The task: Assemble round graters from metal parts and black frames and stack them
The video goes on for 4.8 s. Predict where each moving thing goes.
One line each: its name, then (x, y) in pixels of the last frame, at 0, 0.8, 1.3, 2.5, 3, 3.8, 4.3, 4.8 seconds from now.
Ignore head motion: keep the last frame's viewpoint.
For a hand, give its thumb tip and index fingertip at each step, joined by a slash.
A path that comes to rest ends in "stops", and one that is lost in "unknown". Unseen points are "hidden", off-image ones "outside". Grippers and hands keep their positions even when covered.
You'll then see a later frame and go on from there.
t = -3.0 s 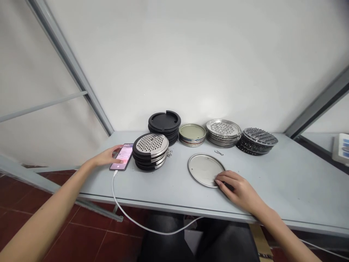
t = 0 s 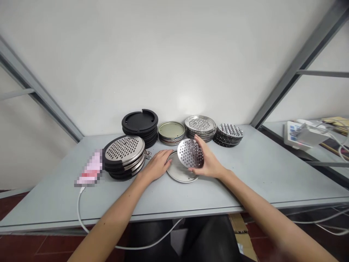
shallow round metal base plate: (182, 170) (181, 168) (181, 167) (182, 165) (182, 166) (182, 163) stops
thin spiked metal disc: (190, 154) (183, 164) (182, 164) (183, 166) (183, 165) (182, 163) stops
left hand: (171, 160)/(175, 151) (166, 157)/(173, 151) (170, 157)/(174, 152) (177, 182)/(175, 153) (177, 182)/(175, 153) (178, 178)/(174, 154) stops
right hand: (189, 169)/(195, 137) (185, 179)/(183, 144) (185, 171)/(184, 142) (194, 161)/(193, 163) (193, 160)/(192, 162) (191, 165)/(188, 153) (189, 174)/(183, 153) (189, 173)/(182, 151)

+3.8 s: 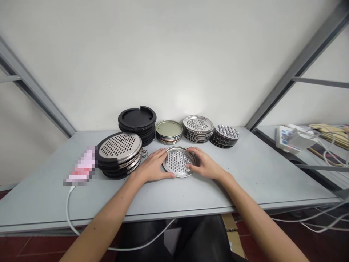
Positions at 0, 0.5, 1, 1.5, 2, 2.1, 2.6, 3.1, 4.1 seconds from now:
left hand: (174, 178)/(171, 153) (176, 178)/(171, 155) (175, 178)/(172, 146) (175, 178)/(172, 148) (174, 178)/(170, 149) (174, 177)/(170, 148) (172, 178)/(170, 151) (172, 178)/(170, 152) (173, 162)/(164, 136)
right hand: (187, 165)/(185, 153) (186, 174)/(180, 152) (185, 172)/(179, 151) (185, 173)/(180, 146) (180, 163)/(177, 147) (180, 156)/(178, 147) (189, 146)/(185, 144) (197, 133)/(195, 131) (218, 130)/(207, 127)

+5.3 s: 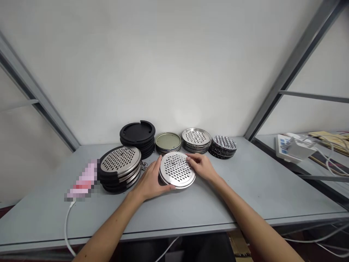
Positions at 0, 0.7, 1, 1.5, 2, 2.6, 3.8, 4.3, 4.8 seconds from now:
shallow round metal base plate: hidden hidden hidden hidden (174, 167) (173, 159) (174, 166) (172, 163) (177, 162)
perforated rimmed metal lid: (177, 169) (175, 171) (175, 172) (176, 171) (174, 163) hidden (174, 163) (171, 160) (177, 159)
left hand: (174, 189)/(162, 155) (172, 189)/(163, 160) (172, 189)/(163, 161) (173, 189)/(166, 163) (167, 170)/(166, 161) (163, 162)/(165, 159) (167, 172)/(167, 161) (163, 167)/(166, 160) (167, 171)/(167, 158)
right hand: (187, 157)/(184, 155) (182, 164)/(179, 159) (182, 166)/(179, 160) (181, 165)/(178, 158) (184, 169)/(180, 160) (186, 162)/(184, 162) (185, 166)/(182, 158) (185, 163)/(181, 154) (188, 162)/(186, 155)

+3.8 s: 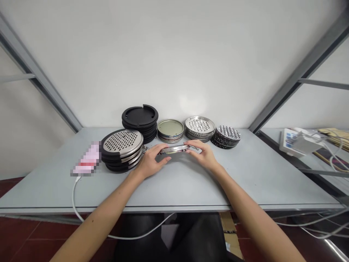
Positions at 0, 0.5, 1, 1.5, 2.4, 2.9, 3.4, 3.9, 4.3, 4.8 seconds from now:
shallow round metal base plate: (176, 151) (173, 148) (179, 147) (178, 151) (180, 157) (184, 155) hidden hidden hidden (204, 144)
perforated rimmed metal lid: (176, 148) (173, 145) (179, 144) (178, 149) (180, 153) (184, 151) (183, 153) (183, 154) (182, 152) (205, 141)
round black frame: (140, 115) (140, 115) (140, 115) (140, 115) (140, 115) (140, 115) (140, 115) (146, 114) (164, 108) (181, 166)
left hand: (168, 156)/(169, 146) (165, 152)/(168, 145) (168, 156)/(169, 143) (167, 155)/(169, 147) (168, 160)/(174, 150) (170, 158)/(173, 146) (151, 131)/(150, 124) (150, 123)/(152, 120) (156, 124)/(162, 120) (160, 175)/(173, 173)
right hand: (187, 151)/(184, 144) (187, 149)/(184, 140) (190, 148)/(189, 142) (191, 152)/(186, 145) (187, 160)/(186, 151) (189, 162)/(188, 151) (195, 166)/(187, 156) (190, 169)/(186, 155) (188, 167)/(186, 154) (216, 151)/(213, 144)

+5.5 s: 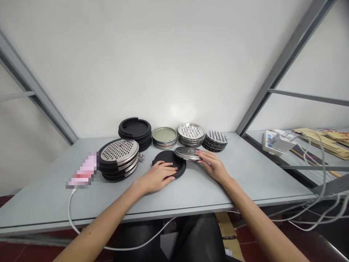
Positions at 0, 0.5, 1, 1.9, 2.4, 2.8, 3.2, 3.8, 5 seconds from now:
perforated rimmed metal lid: (189, 153) (183, 157) (176, 159) (175, 162) (174, 160) (175, 160) (175, 162) stops
left hand: (173, 178)/(178, 175) (168, 172)/(164, 179) (163, 162)/(169, 160) (165, 166)/(171, 163) (167, 179)/(167, 157) (167, 178)/(163, 152) stops
right hand: (200, 161)/(195, 154) (192, 170)/(185, 165) (188, 172)/(180, 168) (179, 161)/(174, 151) (181, 172)/(176, 153) (183, 170)/(180, 147) (184, 173)/(179, 151) (181, 178)/(176, 154) (183, 175)/(178, 153)

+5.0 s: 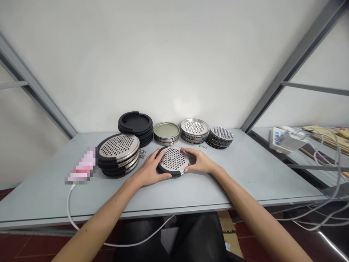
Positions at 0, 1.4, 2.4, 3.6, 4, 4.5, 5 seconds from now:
perforated rimmed metal lid: (174, 159) (174, 160) hidden (175, 150) (149, 143) (102, 131) (118, 141)
round black frame: (172, 162) (173, 163) (176, 151) (175, 153) (183, 129) (101, 136) (118, 146)
right hand: (185, 172)/(181, 149) (184, 170)/(179, 151) (190, 148)/(187, 143) (187, 156)/(183, 148) (194, 140)/(195, 130) (127, 136)/(118, 129) (144, 146)/(128, 139)

